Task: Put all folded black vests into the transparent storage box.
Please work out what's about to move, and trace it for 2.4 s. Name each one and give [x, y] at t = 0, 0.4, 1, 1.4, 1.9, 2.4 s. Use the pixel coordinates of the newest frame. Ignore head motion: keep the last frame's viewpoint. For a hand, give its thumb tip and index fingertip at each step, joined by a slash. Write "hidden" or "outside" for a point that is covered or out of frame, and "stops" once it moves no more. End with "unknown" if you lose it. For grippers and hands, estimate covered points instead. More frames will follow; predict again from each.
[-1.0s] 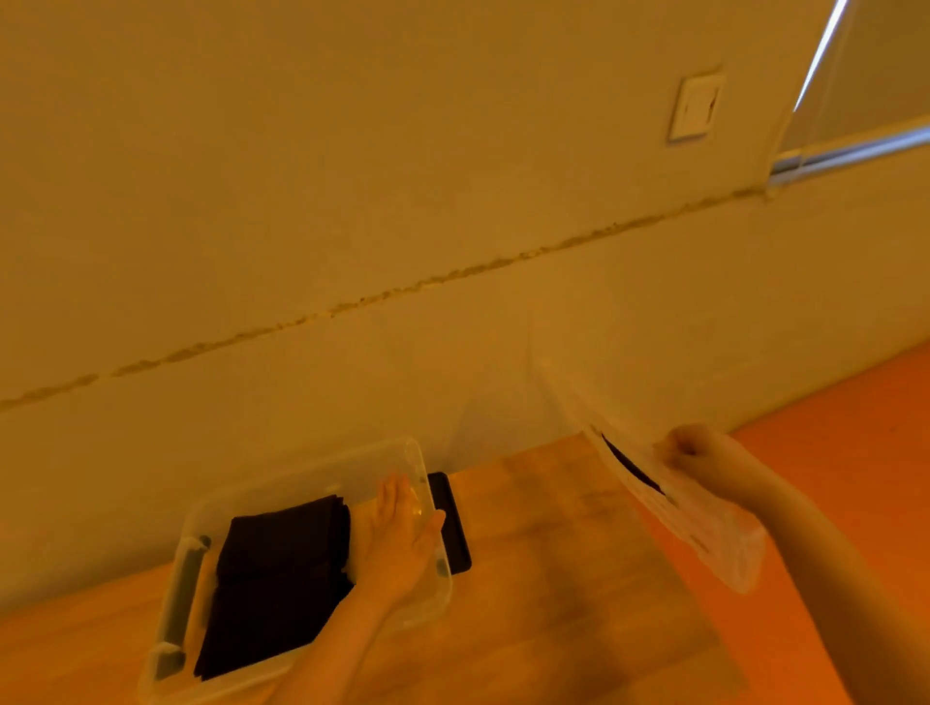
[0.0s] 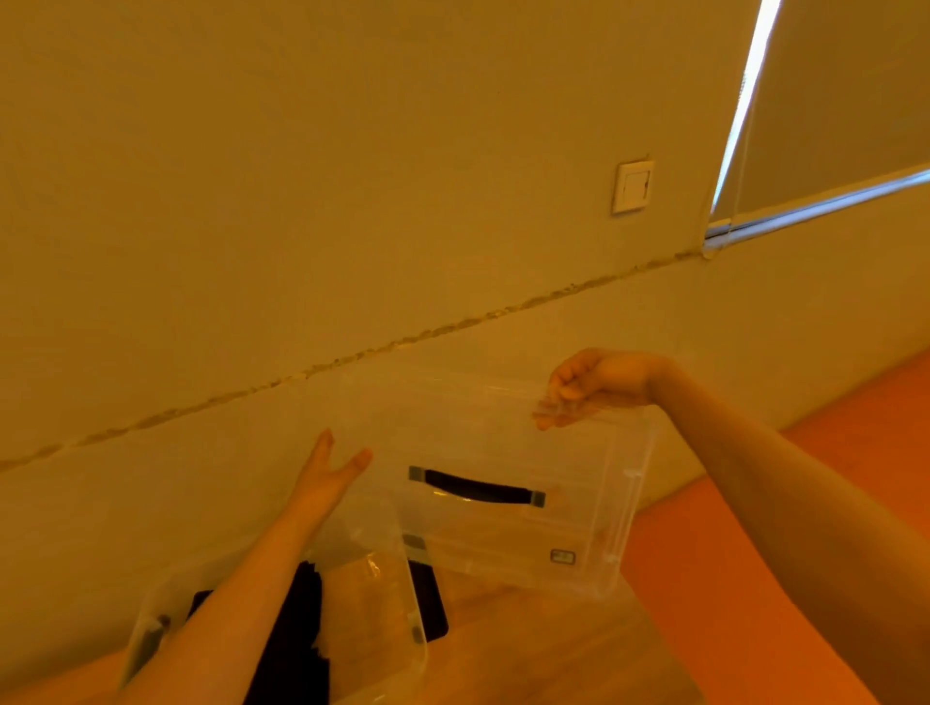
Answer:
transparent box lid with black handle: [480, 483] [373, 573] [278, 624] [290, 629] [288, 632] [297, 638]
left hand: [372, 446]/[331, 426] [216, 543]/[225, 560] [100, 663]/[106, 694] [145, 645]/[137, 640] [145, 650]/[135, 684] [144, 667]/[147, 671]
right hand: [561, 411]/[554, 418] [428, 445]/[432, 439] [386, 553]/[400, 516] [378, 539]/[405, 528] [371, 542]/[431, 550] [401, 568]/[418, 557]

